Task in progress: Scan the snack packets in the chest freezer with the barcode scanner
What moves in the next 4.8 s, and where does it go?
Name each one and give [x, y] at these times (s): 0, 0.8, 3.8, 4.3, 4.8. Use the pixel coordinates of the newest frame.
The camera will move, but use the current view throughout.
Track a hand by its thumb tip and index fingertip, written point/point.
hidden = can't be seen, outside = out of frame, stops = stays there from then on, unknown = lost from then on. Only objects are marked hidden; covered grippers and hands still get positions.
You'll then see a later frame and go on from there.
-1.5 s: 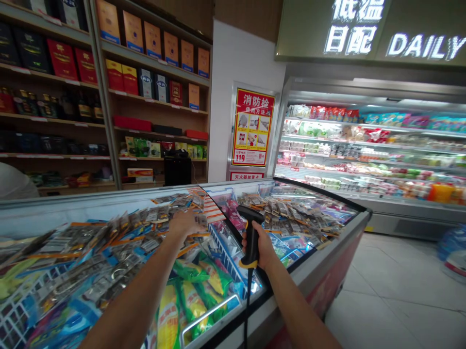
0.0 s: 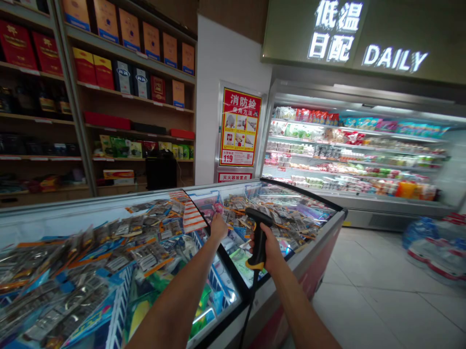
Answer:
black and yellow barcode scanner: [258, 236] [237, 239] [236, 241] [228, 243] [265, 236]
orange-edged snack packet: hidden hidden [161, 262] [200, 219] [217, 207]
left hand: [223, 224]/[225, 217] [186, 230]/[183, 223] [173, 255]/[172, 240] [204, 227]/[198, 204] [222, 211]/[213, 200]
right hand: [260, 222]/[255, 230] [239, 225]/[234, 235] [236, 228]/[233, 238] [228, 229]/[222, 240] [265, 222]/[259, 229]

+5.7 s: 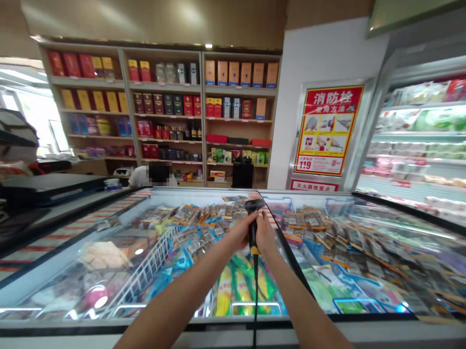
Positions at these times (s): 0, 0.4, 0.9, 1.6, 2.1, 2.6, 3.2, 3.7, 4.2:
black and yellow barcode scanner: [253, 223] [164, 205] [181, 217] [228, 214] [236, 230] [248, 230] [247, 227] [254, 236] hidden
blue-edged snack packet: hidden hidden hidden hidden [264, 235] [290, 213] [301, 220] [302, 217] [307, 216]
left hand: [259, 211]/[267, 219] [165, 193]/[176, 198] [179, 204]/[188, 216] [232, 207]/[235, 218] [239, 219]/[245, 229] [255, 226]/[254, 233] [255, 222]/[256, 228] [262, 228]/[261, 236] unknown
right hand: [260, 215]/[259, 209] [180, 255]/[184, 234] [190, 247]/[188, 235] [255, 226]/[254, 221] [268, 237]/[272, 231] [295, 216]/[295, 218] [307, 216]/[309, 219] [305, 224]/[313, 223] [313, 223]/[317, 223]

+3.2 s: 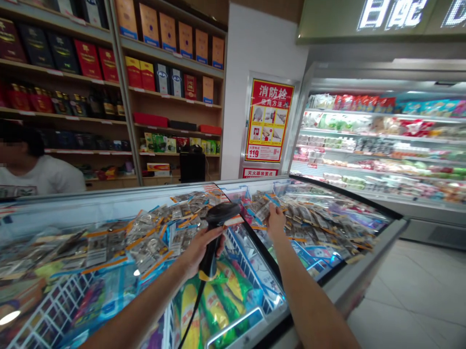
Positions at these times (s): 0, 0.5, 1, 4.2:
black and yellow barcode scanner: [213, 236] [223, 245] hidden [194, 250]
left hand: [223, 228]/[224, 234] [232, 232]/[231, 241] unknown

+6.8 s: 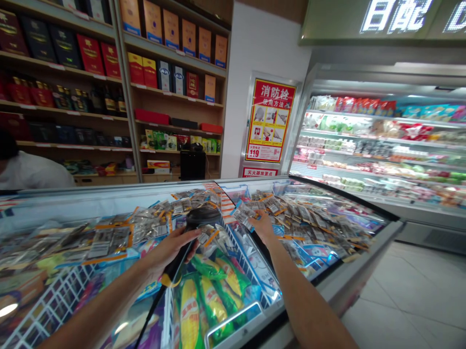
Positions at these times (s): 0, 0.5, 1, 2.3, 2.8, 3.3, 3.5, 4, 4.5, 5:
black and yellow barcode scanner: [188, 240] [188, 240] [179, 236] [176, 251] [186, 258] [170, 247] [168, 245] [159, 247] [158, 244] [186, 252]
orange-edged snack packet: [248, 213] [290, 252] hidden hidden hidden hidden hidden hidden hidden hidden
orange-edged snack packet: hidden hidden hidden [232, 224] [241, 220] [271, 218] [286, 226] hidden hidden hidden
orange-edged snack packet: hidden hidden hidden hidden hidden hidden hidden hidden [213, 215] [230, 217]
left hand: [204, 230]/[197, 242] [203, 229]/[198, 242] [197, 223]/[191, 240] [191, 242]/[185, 254] [202, 248]/[192, 260] [188, 233]/[181, 248] [185, 233]/[178, 247] [176, 230]/[170, 246] [176, 230]/[171, 243] [203, 239]/[199, 252]
right hand: [250, 218]/[250, 214] [284, 228]/[286, 218] [274, 227]/[273, 221] [238, 227]/[241, 223] [248, 223]/[249, 220] [277, 220]/[277, 214] [293, 226]/[294, 221] [223, 213]/[223, 208] [217, 212]/[215, 209] [236, 224]/[238, 223]

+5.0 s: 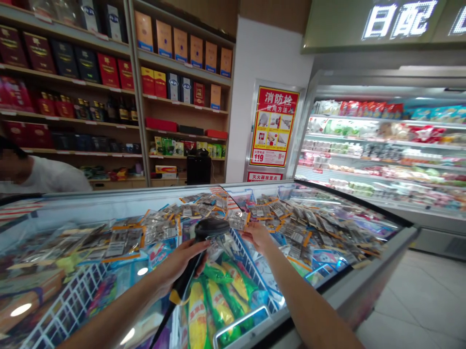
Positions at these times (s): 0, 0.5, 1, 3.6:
right hand: [243, 227]/[245, 226] [242, 230]/[243, 226] [243, 229]/[243, 226] [258, 223]/[261, 222]

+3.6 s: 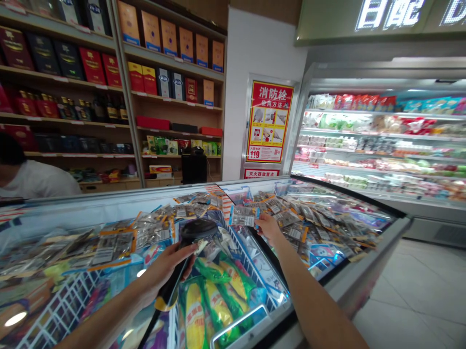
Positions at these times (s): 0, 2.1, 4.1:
black and yellow barcode scanner: [183, 257] [189, 255] [198, 240]
left hand: [200, 243]/[194, 259] [201, 240]/[202, 251] [210, 227]/[208, 240]
right hand: [254, 220]/[257, 220] [301, 211]/[303, 210] [247, 214]/[247, 217]

